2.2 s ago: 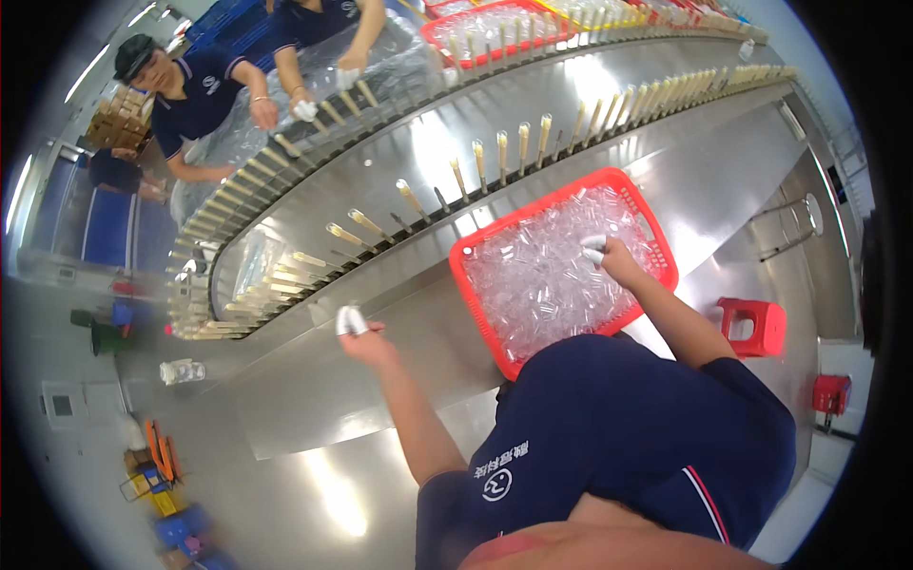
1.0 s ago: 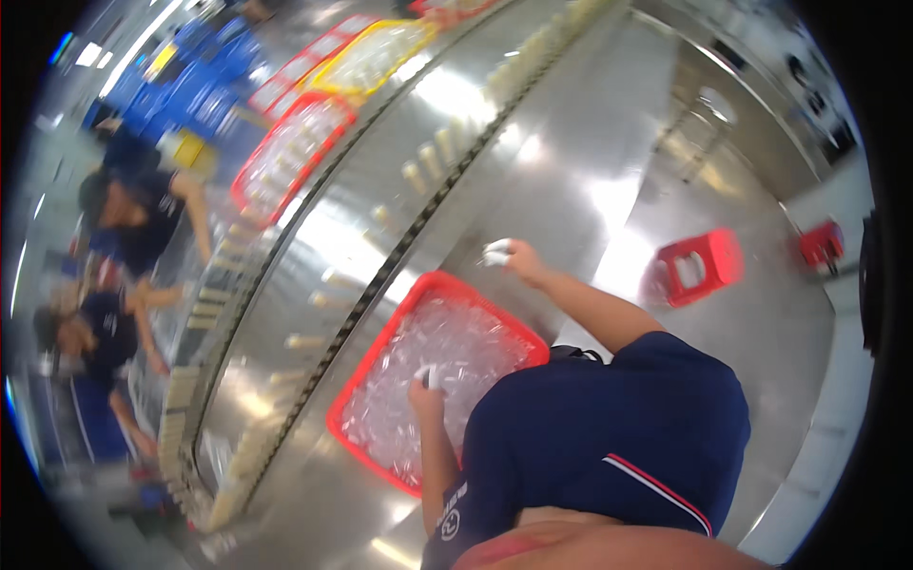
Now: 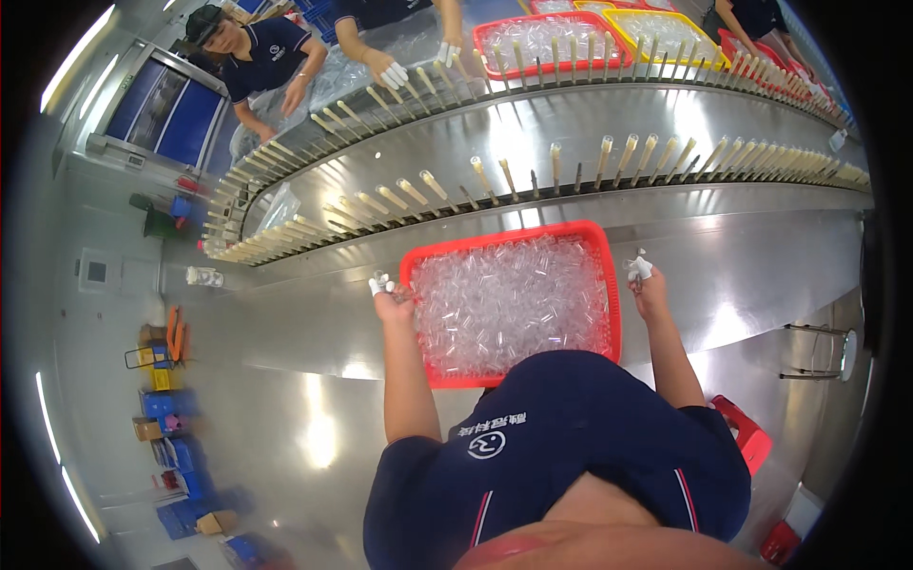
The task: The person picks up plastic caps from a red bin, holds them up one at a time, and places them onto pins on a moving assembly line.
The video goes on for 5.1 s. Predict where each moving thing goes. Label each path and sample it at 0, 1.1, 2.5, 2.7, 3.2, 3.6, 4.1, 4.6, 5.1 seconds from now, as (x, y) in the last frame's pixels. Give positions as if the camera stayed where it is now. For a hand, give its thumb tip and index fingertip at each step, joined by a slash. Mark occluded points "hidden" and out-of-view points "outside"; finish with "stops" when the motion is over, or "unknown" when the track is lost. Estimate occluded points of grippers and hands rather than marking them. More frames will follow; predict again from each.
clear plastic caps: hidden (443, 294) (232, 254) (240, 246) (256, 232) (278, 226) (321, 219) (363, 289) (333, 265)
left hand: (371, 279)/(383, 276) (432, 278)/(441, 284) (232, 250)/(230, 249) (241, 242)/(240, 242) (258, 228)/(256, 224) (278, 221)/(275, 218) (324, 218)/(319, 212) (354, 276)/(353, 274) (326, 257)/(324, 251)
right hand: (637, 261)/(632, 267) (503, 285)/(500, 284) (427, 284)/(429, 279) (420, 283)/(422, 277) (424, 279)/(427, 274) (454, 274)/(456, 269) (479, 272)/(480, 268) (499, 263)/(499, 259) (541, 260)/(540, 255)

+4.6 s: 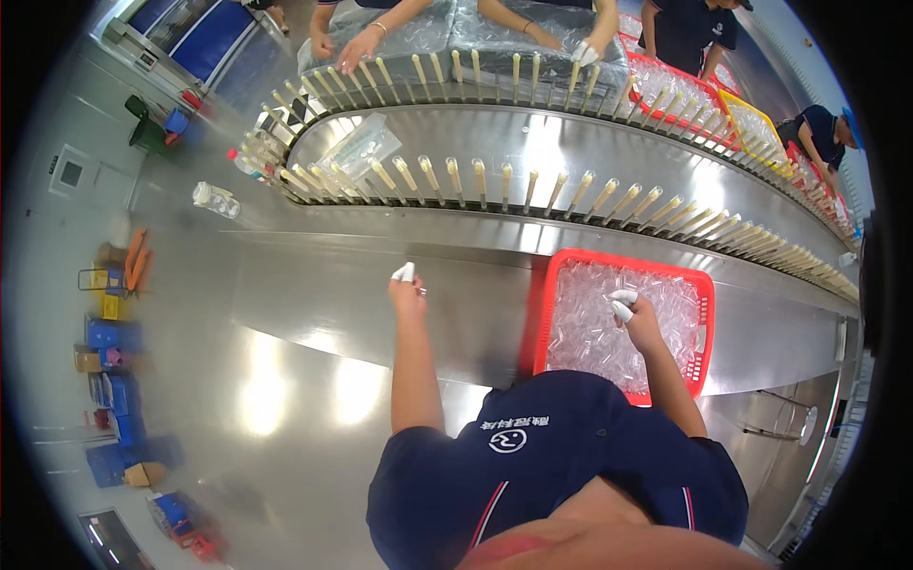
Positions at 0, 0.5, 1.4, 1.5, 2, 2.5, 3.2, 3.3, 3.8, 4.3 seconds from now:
white work glove: hidden hidden (277, 130) (277, 130) (277, 130) (277, 130) (277, 130) (277, 130) (763, 367) (761, 363)
clear plastic caps: (417, 284) (394, 248) (475, 314) (496, 328) (693, 316) (781, 354) hidden hidden hidden hidden
left hand: (409, 267)/(406, 263) (389, 237)/(385, 228) (457, 306)/(465, 299) (477, 318)/(484, 313) (698, 318)/(696, 309) (788, 346)/(782, 332) (802, 419)/(788, 393) (797, 415)/(784, 389) (795, 401)/(779, 384) (791, 393)/(778, 379)
right hand: (612, 306)/(610, 301) (646, 313)/(644, 306) (689, 330)/(686, 328) (693, 331)/(689, 331) (726, 340)/(729, 334) (801, 369)/(805, 338) (803, 417)/(799, 408) (822, 425)/(818, 416) (797, 415)/(795, 404) (780, 413)/(777, 397)

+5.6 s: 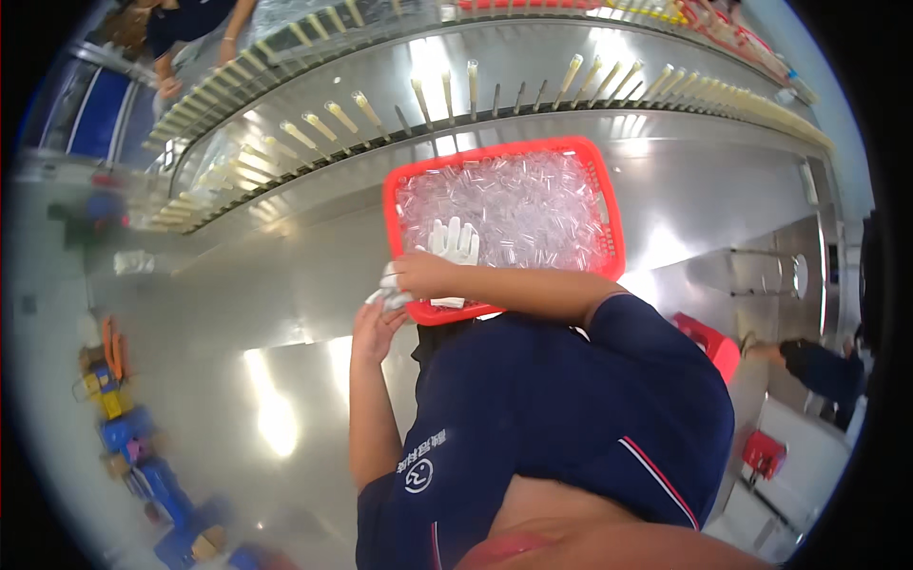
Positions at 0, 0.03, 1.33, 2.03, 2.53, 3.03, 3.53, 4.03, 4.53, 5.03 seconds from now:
clear plastic cap: hidden hidden hidden hidden (474, 168) (480, 151) (430, 84) hidden hidden hidden
clear plastic cap: hidden hidden hidden hidden hidden hidden hidden hidden (546, 170) (475, 124)
left hand: (387, 300)/(390, 290) (376, 296)/(379, 288) (366, 301)/(364, 295) (360, 300)/(360, 294) (379, 299)/(378, 294) (381, 290)/(378, 286) (382, 288)/(377, 284) (384, 291)/(378, 287) (400, 272)/(396, 267) (409, 282)/(402, 278)
right hand: (402, 299)/(394, 282) (391, 296)/(381, 276) (304, 135)/(299, 130) (348, 118)/(345, 116) (473, 193)/(475, 181) (484, 161)/(478, 144) (447, 93)/(447, 92) (527, 162)/(522, 151) (550, 182)/(547, 179) (485, 134)/(475, 120)

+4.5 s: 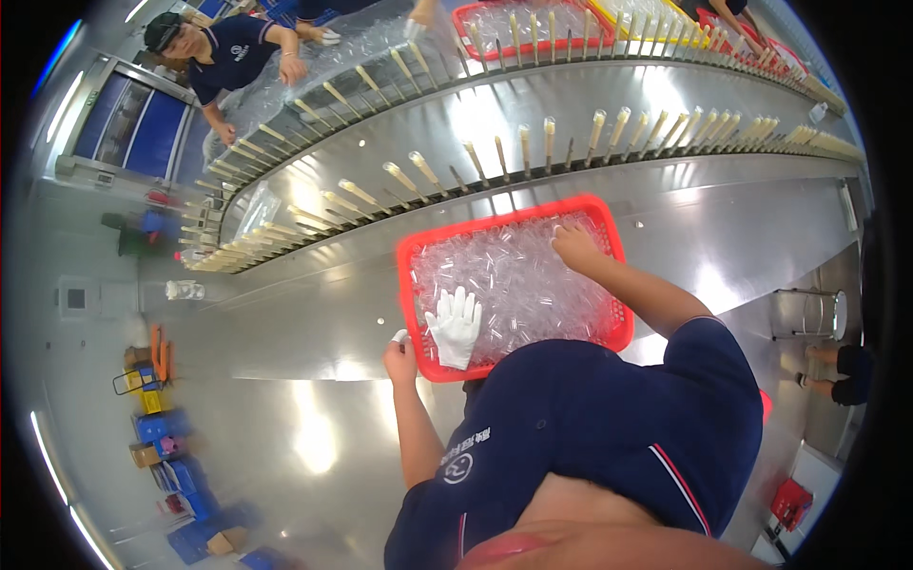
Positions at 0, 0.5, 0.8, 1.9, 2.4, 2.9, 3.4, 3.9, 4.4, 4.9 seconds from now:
clear plastic cap: (556, 235) (456, 211) (410, 176) hidden hidden hidden hidden hidden hidden hidden
clear plastic cap: hidden hidden hidden (573, 219) (506, 193) (352, 171) (312, 175) hidden hidden hidden
left hand: (407, 339)/(405, 333) (416, 347)/(412, 342) (428, 372)/(426, 370) (476, 394)/(474, 388) (530, 419)/(523, 416) (517, 412)/(516, 410) (500, 411)/(502, 406) (501, 402)/(499, 398) (435, 357)/(442, 351) (480, 415)/(479, 412)
right hand: (560, 248)/(558, 245) (465, 222)/(456, 205) (413, 182)/(408, 172) (577, 232)/(573, 227) (519, 197)/(512, 188) (360, 174)/(358, 165) (324, 177)/(320, 178) (509, 221)/(494, 214) (561, 216)/(556, 207) (538, 212)/(537, 198)

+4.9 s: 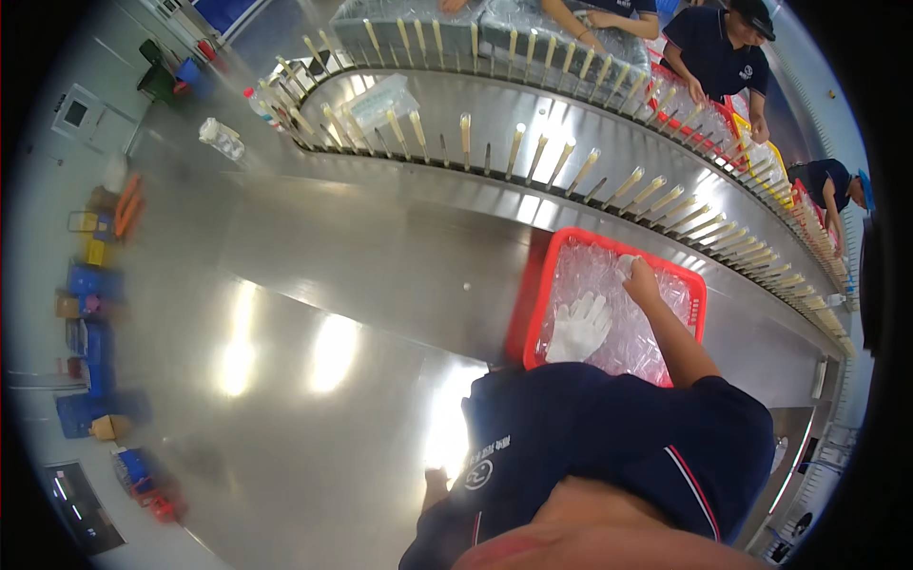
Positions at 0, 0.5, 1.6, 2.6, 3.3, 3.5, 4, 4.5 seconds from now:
left hand: (447, 436)/(444, 432) (403, 316)/(403, 329) (459, 276)/(447, 275) (533, 297)/(532, 270) (550, 298)/(543, 283) (563, 292)/(556, 279) (595, 291)/(585, 293) (601, 282)/(599, 279)
right hand: (620, 276)/(624, 264) (604, 268)/(608, 254) (615, 265)/(619, 258) (650, 278)/(650, 269) (671, 291)/(671, 281) (680, 294)/(680, 287) (698, 300)/(698, 292) (709, 303)/(709, 296)

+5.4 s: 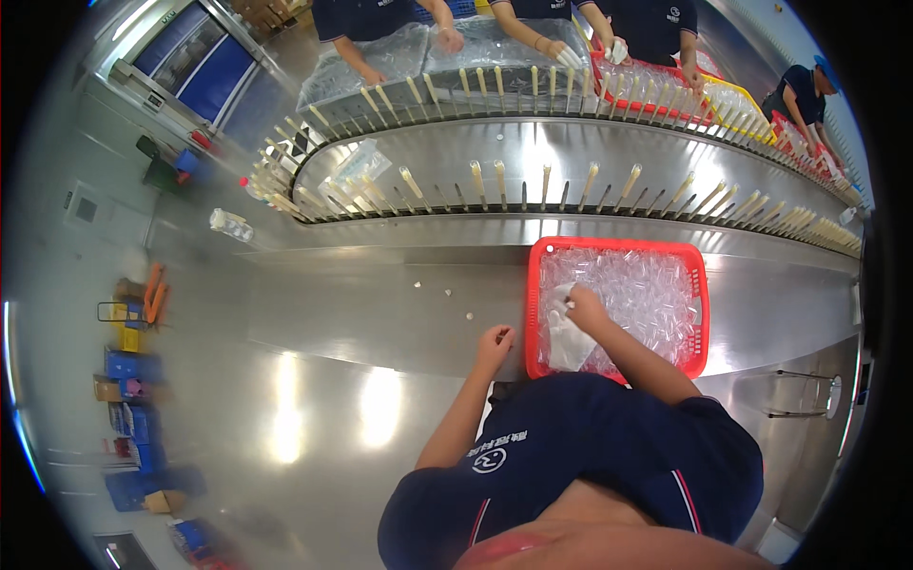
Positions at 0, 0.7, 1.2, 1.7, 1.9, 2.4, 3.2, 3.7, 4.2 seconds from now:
left hand: (512, 330)/(511, 329) (562, 352)/(568, 346) (524, 355)/(536, 360) (564, 362)/(578, 362) (567, 358)/(580, 358) (553, 352)/(562, 353) (604, 311)/(605, 320) (572, 299)/(577, 307) (614, 282)/(620, 296)
right hand: (563, 307)/(564, 297) (543, 349)/(544, 313) (532, 362)/(537, 321) (568, 371)/(573, 354) (577, 366)/(578, 356) (585, 362)/(582, 336) (609, 355)/(605, 338) (624, 350)/(616, 316) (626, 319)/(626, 284)

